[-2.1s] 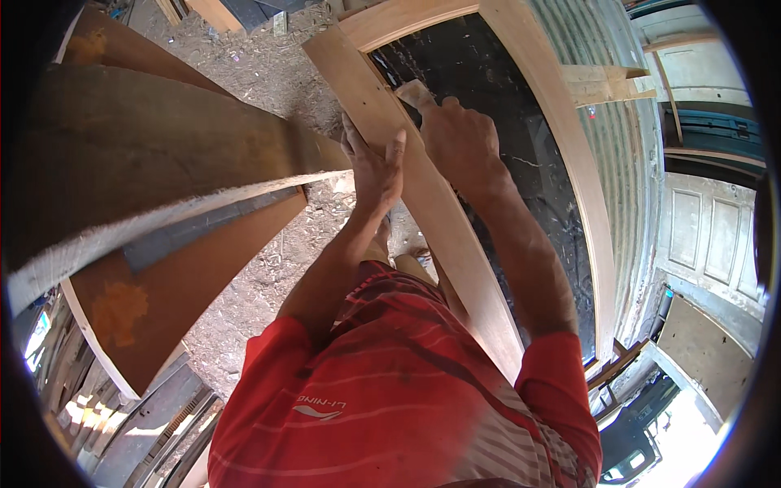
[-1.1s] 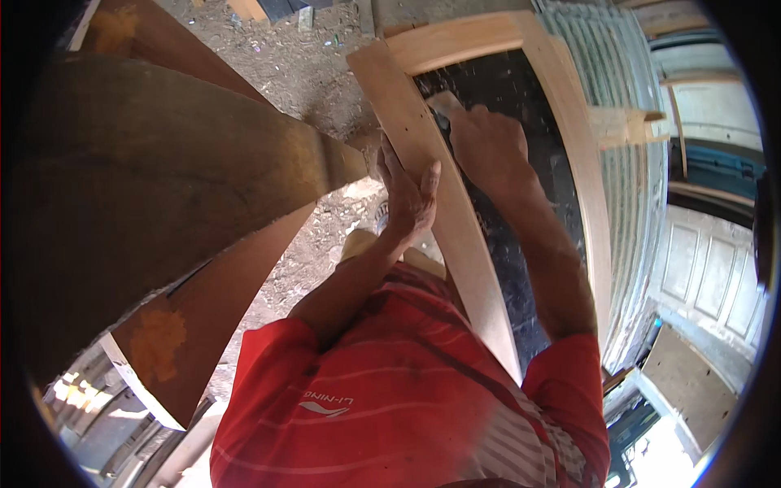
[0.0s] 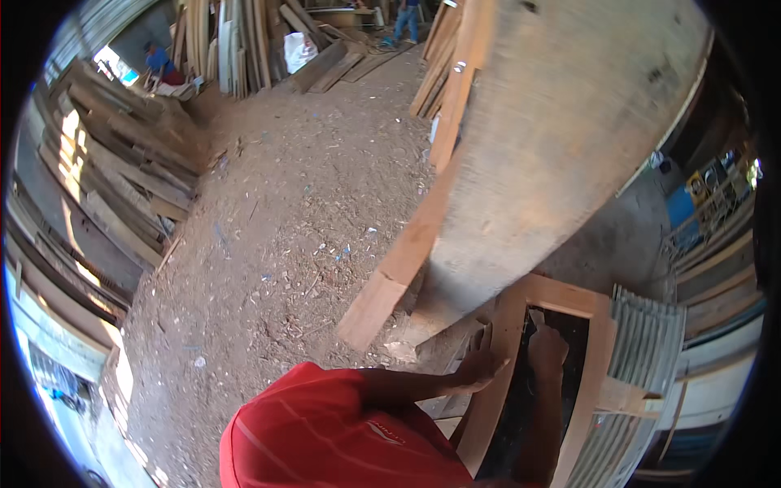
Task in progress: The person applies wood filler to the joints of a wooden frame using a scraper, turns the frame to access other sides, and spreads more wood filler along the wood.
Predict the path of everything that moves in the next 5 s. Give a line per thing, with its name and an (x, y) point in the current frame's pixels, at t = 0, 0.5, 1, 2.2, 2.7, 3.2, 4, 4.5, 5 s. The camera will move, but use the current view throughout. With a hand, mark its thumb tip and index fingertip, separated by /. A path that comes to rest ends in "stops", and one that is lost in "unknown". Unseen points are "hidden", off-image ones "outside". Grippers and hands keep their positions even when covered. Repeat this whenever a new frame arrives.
metal putty scraper: (538, 321) (540, 325) (534, 334) (538, 319) (537, 319) (536, 314) (531, 328) (531, 347) (534, 337)
right hand: (540, 336)/(539, 336) (542, 336)/(540, 331) (536, 349)/(536, 339) (540, 330)/(542, 331) (538, 333)/(539, 328) (538, 328)/(539, 327) (531, 343)/(533, 340) (534, 361)/(533, 355) (539, 351)/(535, 345)

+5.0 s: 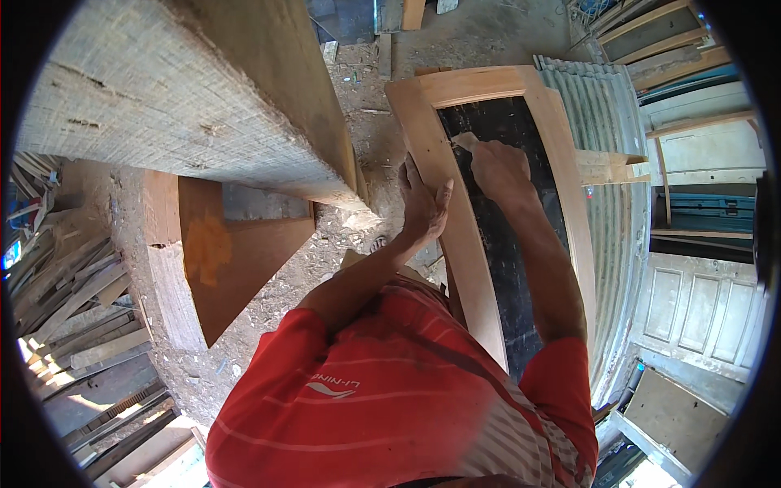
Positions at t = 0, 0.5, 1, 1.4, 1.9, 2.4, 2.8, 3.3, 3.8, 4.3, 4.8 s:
metal putty scraper: (469, 144) (467, 143) (469, 151) (460, 124) (468, 128) (457, 124) (452, 110) (475, 138) (506, 166) (509, 201) (529, 238)
left hand: (450, 183)/(406, 155) (450, 183)/(409, 153) (452, 184)/(408, 157) (451, 183)/(406, 155) (450, 184)/(406, 155) (451, 186)/(409, 158) (449, 178)/(405, 149) (457, 179)/(414, 158) (457, 177)/(415, 154) (457, 183)/(419, 142) (483, 186)/(475, 148)
right hand: (484, 158)/(476, 152) (484, 160)/(479, 160) (483, 159)/(475, 156) (477, 143)/(462, 126) (483, 143)/(473, 136) (468, 132)/(468, 133) (467, 124)/(456, 115) (485, 152)/(485, 148) (511, 199)/(511, 177) (510, 230)/(516, 210) (524, 263)/(531, 247)

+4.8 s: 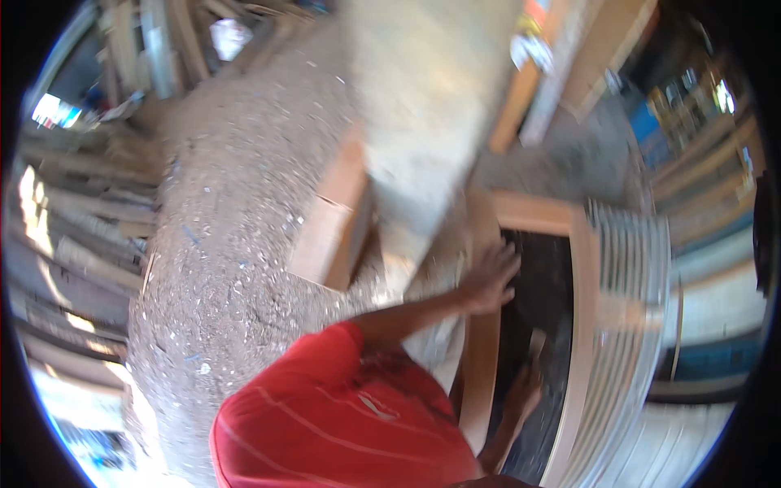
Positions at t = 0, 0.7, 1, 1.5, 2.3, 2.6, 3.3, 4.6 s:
metal putty scraper: (536, 348) (533, 354) (533, 391) outside outside hidden hidden outside
left hand: (512, 293)/(515, 259) (509, 289)/(506, 264) (489, 310)/(497, 282) (495, 379)/(499, 360) (432, 385)/(436, 362) (405, 431)/(408, 420) (441, 461)/(431, 426) outside
right hand: (525, 368)/(535, 357) (528, 373)/(539, 357) (514, 409)/(515, 404) outside outside outside outside outside

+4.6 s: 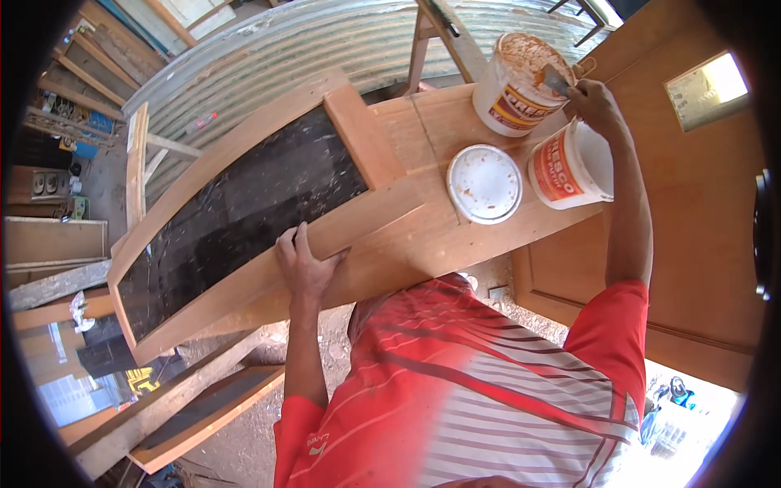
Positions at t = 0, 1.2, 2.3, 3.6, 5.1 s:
metal putty scraper: (560, 83) (555, 84) (394, 217) (422, 223) (346, 105)
left hand: (344, 251)/(303, 225) (344, 271)/(308, 244) (339, 275)/(310, 242) (339, 275)/(310, 242) (220, 256)/(209, 257)
right hand: (570, 88)/(576, 102) (558, 97)/(557, 111) (403, 239)/(400, 221) (432, 235)/(430, 226) (347, 116)/(360, 121)

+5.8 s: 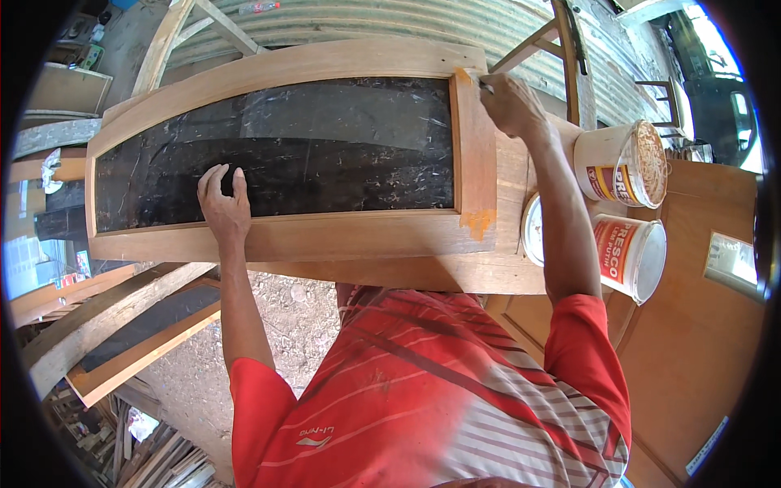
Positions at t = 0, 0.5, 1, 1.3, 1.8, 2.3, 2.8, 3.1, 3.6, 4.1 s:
metal putty scraper: (483, 85) (495, 82) (488, 87) (485, 87) (481, 113) (489, 88) (495, 87) (517, 194) (506, 297) (508, 358)
left hand: (238, 172)/(227, 166) (239, 170)/(228, 165) (237, 173)/(226, 169) (235, 173)/(225, 169) (236, 172)/(225, 168) (240, 168)/(229, 164) (237, 166)/(227, 162) (283, 187)/(266, 164) (350, 278)/(367, 219) (346, 270)/(353, 236)
right hand: (487, 96)/(490, 100) (496, 84)/(495, 80) (492, 92)/(489, 89) (498, 98)/(501, 105) (492, 123)/(494, 127) (496, 98)/(491, 96) (506, 109)/(515, 112) (519, 216)/(510, 196) (502, 314)/(485, 309) (495, 368)/(475, 356)

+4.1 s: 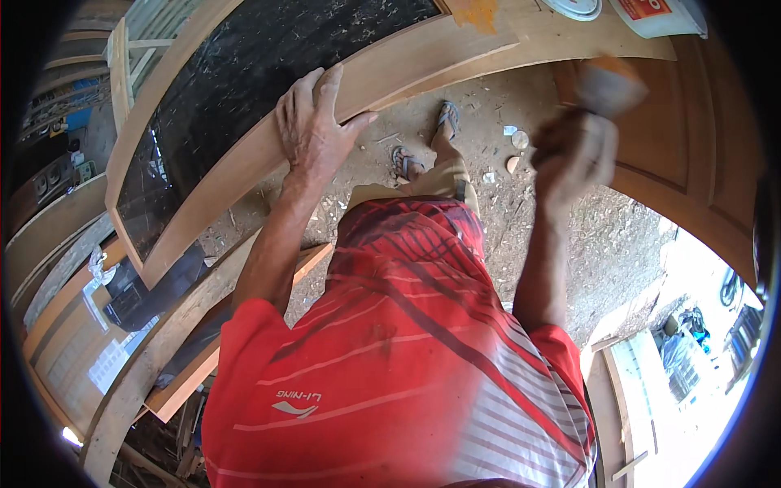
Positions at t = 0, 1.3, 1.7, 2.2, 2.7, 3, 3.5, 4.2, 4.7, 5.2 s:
metal putty scraper: (604, 95) (456, 88) (491, 96) (500, 100) (488, 71) (504, 82) (500, 86) (459, 94) outside outside
wooden frame with dark glass panel: (256, 67) (250, 80) (246, 80) (251, 74) (250, 74) (251, 76) (256, 80) (243, 86) (269, 93) (268, 103)
left hand: (366, 119)/(340, 66) (367, 118)/(336, 67) (367, 119)/(336, 68) (368, 114)/(334, 64) (370, 113)/(337, 61) (370, 120)/(337, 67) (367, 122)/(336, 71) (370, 120)/(330, 69) (206, 161)/(190, 172) (202, 159)/(193, 168)
right hand: (597, 115)/(564, 119) (468, 131)/(460, 94) (493, 125)/(483, 118) (499, 119)/(493, 130) (506, 106)/(500, 77) (514, 113)/(511, 91) (509, 108)/(505, 98) (477, 115)/(472, 109) outside outside

